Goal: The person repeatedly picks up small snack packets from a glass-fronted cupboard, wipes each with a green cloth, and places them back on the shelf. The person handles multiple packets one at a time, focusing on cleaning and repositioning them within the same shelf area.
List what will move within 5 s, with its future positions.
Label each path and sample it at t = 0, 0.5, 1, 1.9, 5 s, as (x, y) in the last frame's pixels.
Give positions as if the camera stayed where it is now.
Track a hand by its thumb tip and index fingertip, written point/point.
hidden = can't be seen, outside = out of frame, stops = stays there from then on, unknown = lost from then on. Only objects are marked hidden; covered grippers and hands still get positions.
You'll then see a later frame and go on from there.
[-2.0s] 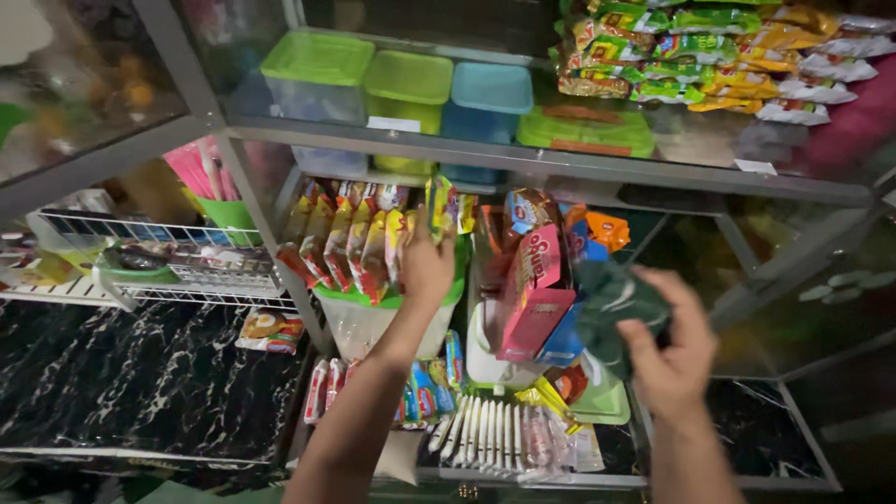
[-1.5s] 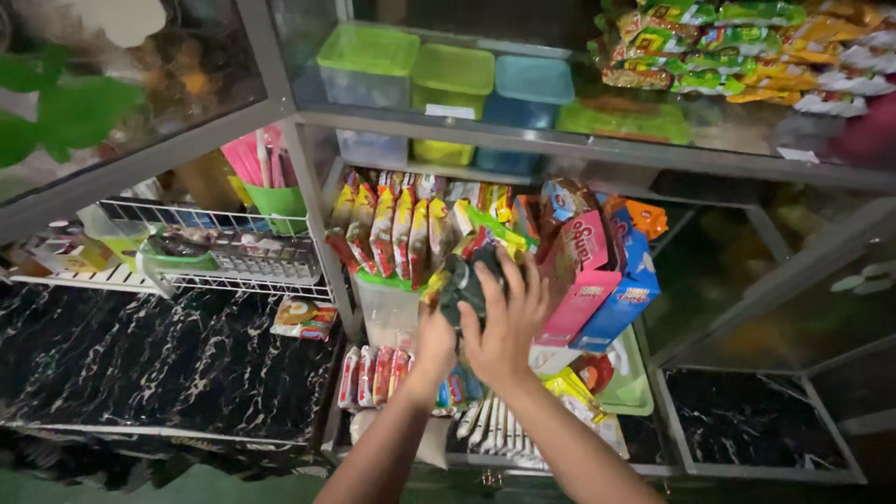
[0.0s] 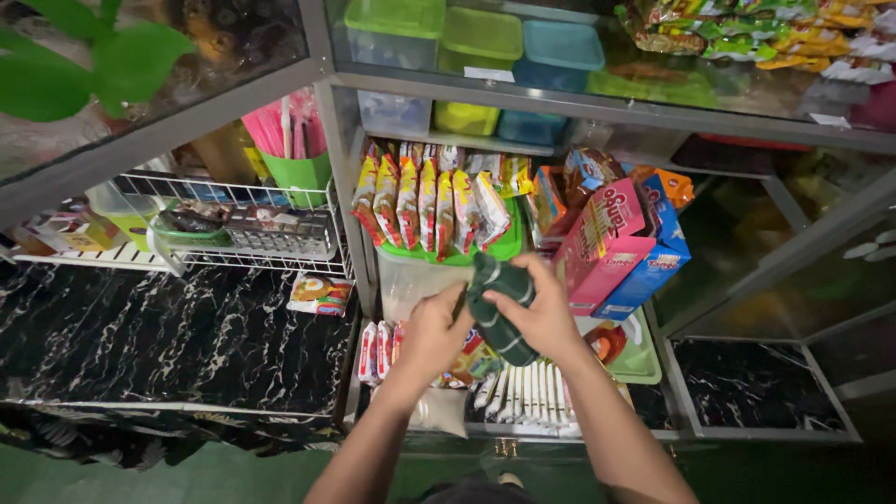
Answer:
dark green checked cloth: (501, 301) (517, 280) (480, 324) (663, 256) (769, 85)
yellow-green Sedaap noodle packet: (473, 353) (484, 333) (460, 274) (522, 207) hidden
left hand: (471, 302)/(470, 288) (484, 307)/(480, 303) (438, 272)/(444, 271) (517, 220)/(501, 189) (624, 46)/(587, 31)
right hand: (489, 297)/(508, 272) (511, 264)/(534, 245) (474, 340)/(489, 308) (650, 258)/(691, 230) (768, 68)/(780, 41)

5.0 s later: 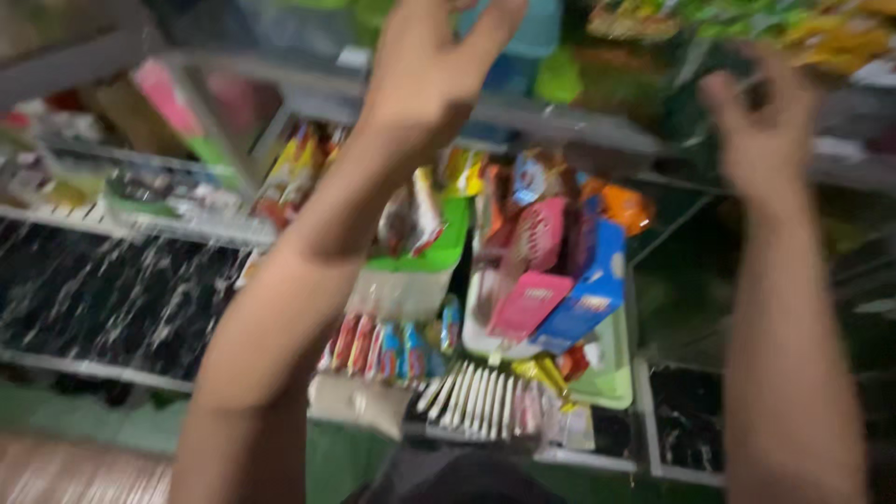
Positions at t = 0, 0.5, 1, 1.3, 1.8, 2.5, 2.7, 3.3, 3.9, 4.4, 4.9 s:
dark green checked cloth: (714, 105) (437, 314) (475, 385) (474, 398) (351, 322) (400, 299) (410, 304) (410, 294) (398, 311) (413, 316) (420, 293)
blue and green noodle packet: (416, 353) (416, 353) (416, 353) (417, 329) (347, 309) (350, 355) (356, 345) (353, 357) (354, 355) (350, 369) (364, 317)
left hand: (480, 47)/(448, 20) (370, 308)/(368, 307) (421, 340)/(399, 338) (425, 338)/(411, 343) (349, 341)/(355, 315) (330, 318)/(354, 308) (330, 309)/(357, 305) (326, 317)/(353, 329) (330, 310)/(360, 323) (320, 299)/(356, 291) (349, 318)/(364, 319)
right hand: (714, 83)/(735, 47) (427, 302)/(432, 272) (481, 364)/(473, 355) (481, 376)/(474, 369) (331, 337)/(355, 300) (357, 303)/(382, 268) (349, 313)/(395, 276) (371, 288)/(397, 274) (358, 310)/(392, 287) (376, 310)/(407, 293) (375, 303)/(415, 273)

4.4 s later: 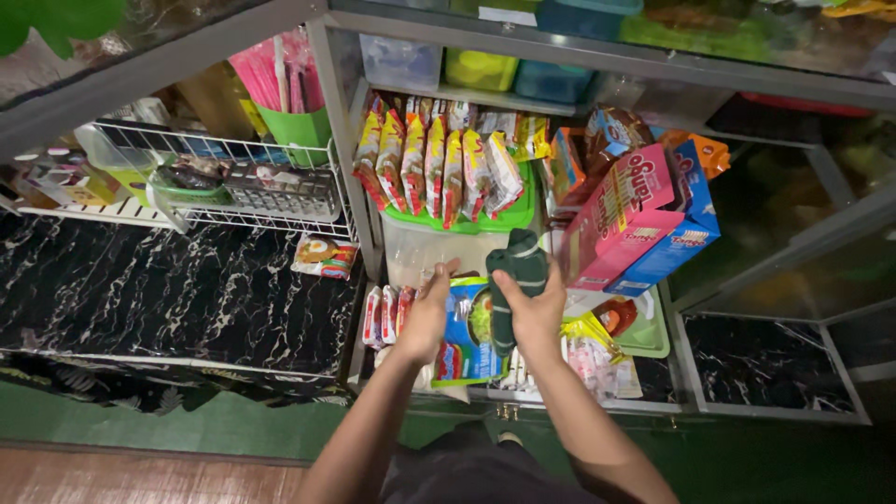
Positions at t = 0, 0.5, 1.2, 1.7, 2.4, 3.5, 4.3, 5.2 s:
dark green checked cloth: (515, 280) (529, 254) (609, 299) (746, 34) (821, 61) (821, 61) (785, 54) (527, 288)
blue and green noodle packet: (469, 332) (474, 283) (488, 219) (663, 117) outside hidden hidden hidden
left hand: (440, 266)/(460, 261) (463, 284)/(470, 287) (494, 256)/(480, 230) (603, 121)/(610, 124) outside (777, 34)/outside (774, 17)/outside (458, 339)/(439, 332)
right hand: (498, 270)/(521, 254) (508, 259)/(541, 229) (609, 302)/(655, 265) (787, 29)/outside outside outside (780, 21)/outside (524, 283)/(524, 253)

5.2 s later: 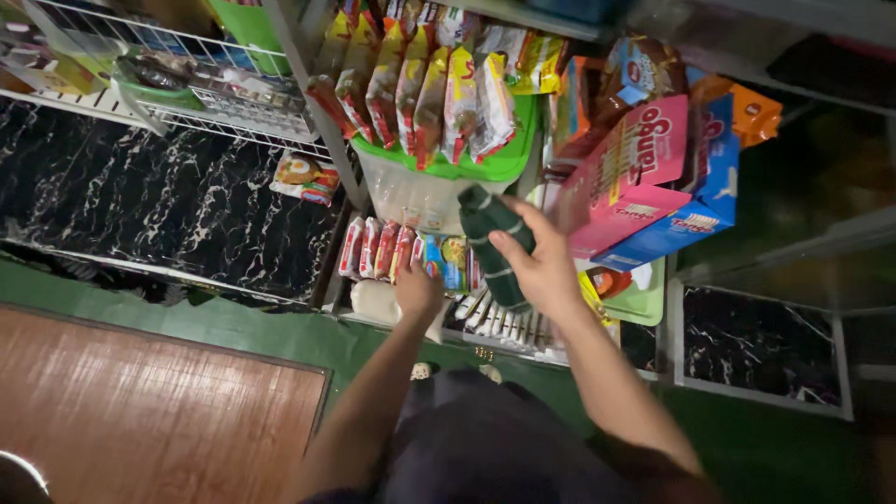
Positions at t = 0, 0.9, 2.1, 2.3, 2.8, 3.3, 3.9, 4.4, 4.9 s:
dark green checked cloth: (496, 241) (457, 265) (338, 261) (337, 260) (335, 260) (337, 249) (356, 242) (492, 207) (475, 274)
blue and green noodle packet: (441, 260) (421, 263) (231, 369) (213, 388) (199, 443) (158, 461) (164, 435) (365, 358) (467, 251)
left hand: (436, 270)/(418, 260) (416, 261)/(422, 250) (325, 316)/(305, 263) (310, 323)/(303, 295) (288, 330)/(296, 308) (242, 315)/(256, 312) (232, 293)/(259, 292) (388, 300)/(403, 274) (447, 224)/(472, 230)
right hand: (491, 236)/(499, 200) (448, 266)/(470, 243) (307, 300)/(308, 243) (294, 301)/(290, 243) (288, 304)/(282, 253) (290, 300)/(279, 239) (309, 295)/(286, 234) (446, 247)/(472, 188) (456, 332)/(477, 292)

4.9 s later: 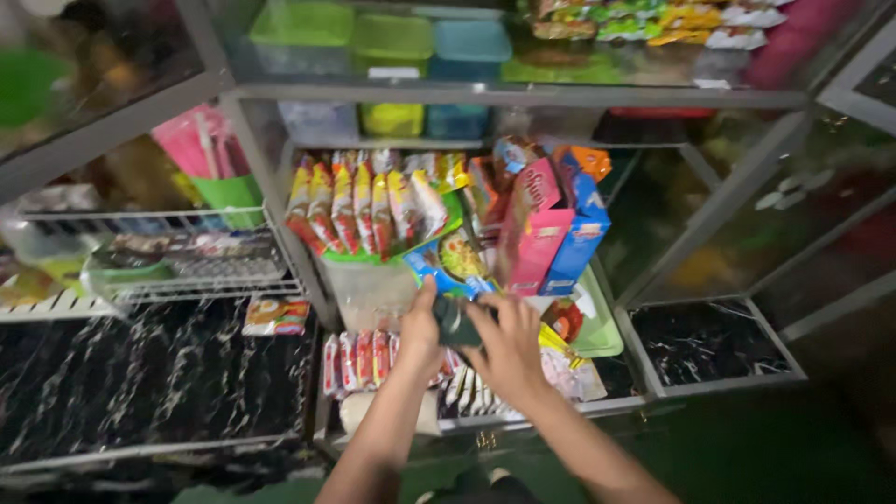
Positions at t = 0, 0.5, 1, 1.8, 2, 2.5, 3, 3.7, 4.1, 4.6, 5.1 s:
dark green checked cloth: (461, 321) (623, 234) (638, 81) (663, 88) (663, 88) (663, 88) (663, 88) (671, 156) (525, 320) (540, 361) (510, 375)
blue and green noodle packet: (451, 270) (496, 182) (598, 80) outside hidden hidden hidden hidden hidden hidden hidden
left hand: (428, 281)/(447, 285) (503, 203)/(491, 171) (563, 50)/(581, 58) (611, 59)/(588, 50) (605, 57)/(581, 54) (596, 56)/(576, 52) (595, 50)/(581, 47) (462, 187)/(449, 173) (466, 335)/(453, 333) (478, 335)/(457, 339) (457, 342)/(456, 351)
right hand: (462, 348)/(467, 303) (647, 228)/(681, 184) (687, 74)/(696, 25) outside outside outside outside (675, 162)/(682, 131) (523, 305)/(525, 282) (539, 344)/(540, 326) (507, 357)/(506, 347)

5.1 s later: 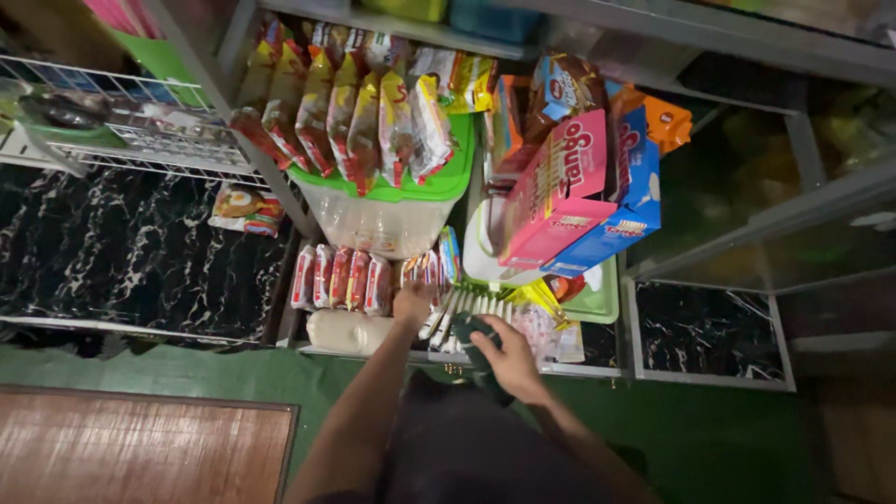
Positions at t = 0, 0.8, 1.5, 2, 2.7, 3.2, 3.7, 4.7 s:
dark green checked cloth: (476, 343) (502, 342) (386, 299) (390, 288) (346, 273) (380, 276) (442, 262) (463, 251)
blue and green noodle packet: (449, 255) (447, 255) (354, 305) (285, 356) (260, 333) (297, 320) (370, 316) (354, 309)
left hand: (432, 284)/(429, 291) (450, 269)/(436, 270) (373, 332)/(381, 329) (317, 314)/(330, 288) (324, 273)/(343, 275) (349, 275)/(370, 261) (379, 276)/(387, 265) (349, 245)/(382, 243)
right hand: (474, 335)/(476, 321) (499, 327)/(505, 314) (374, 323)/(401, 278) (362, 309)/(372, 265) (302, 293)/(338, 239) (352, 292)/(395, 252) (404, 273)/(454, 240) (430, 270)/(468, 243)

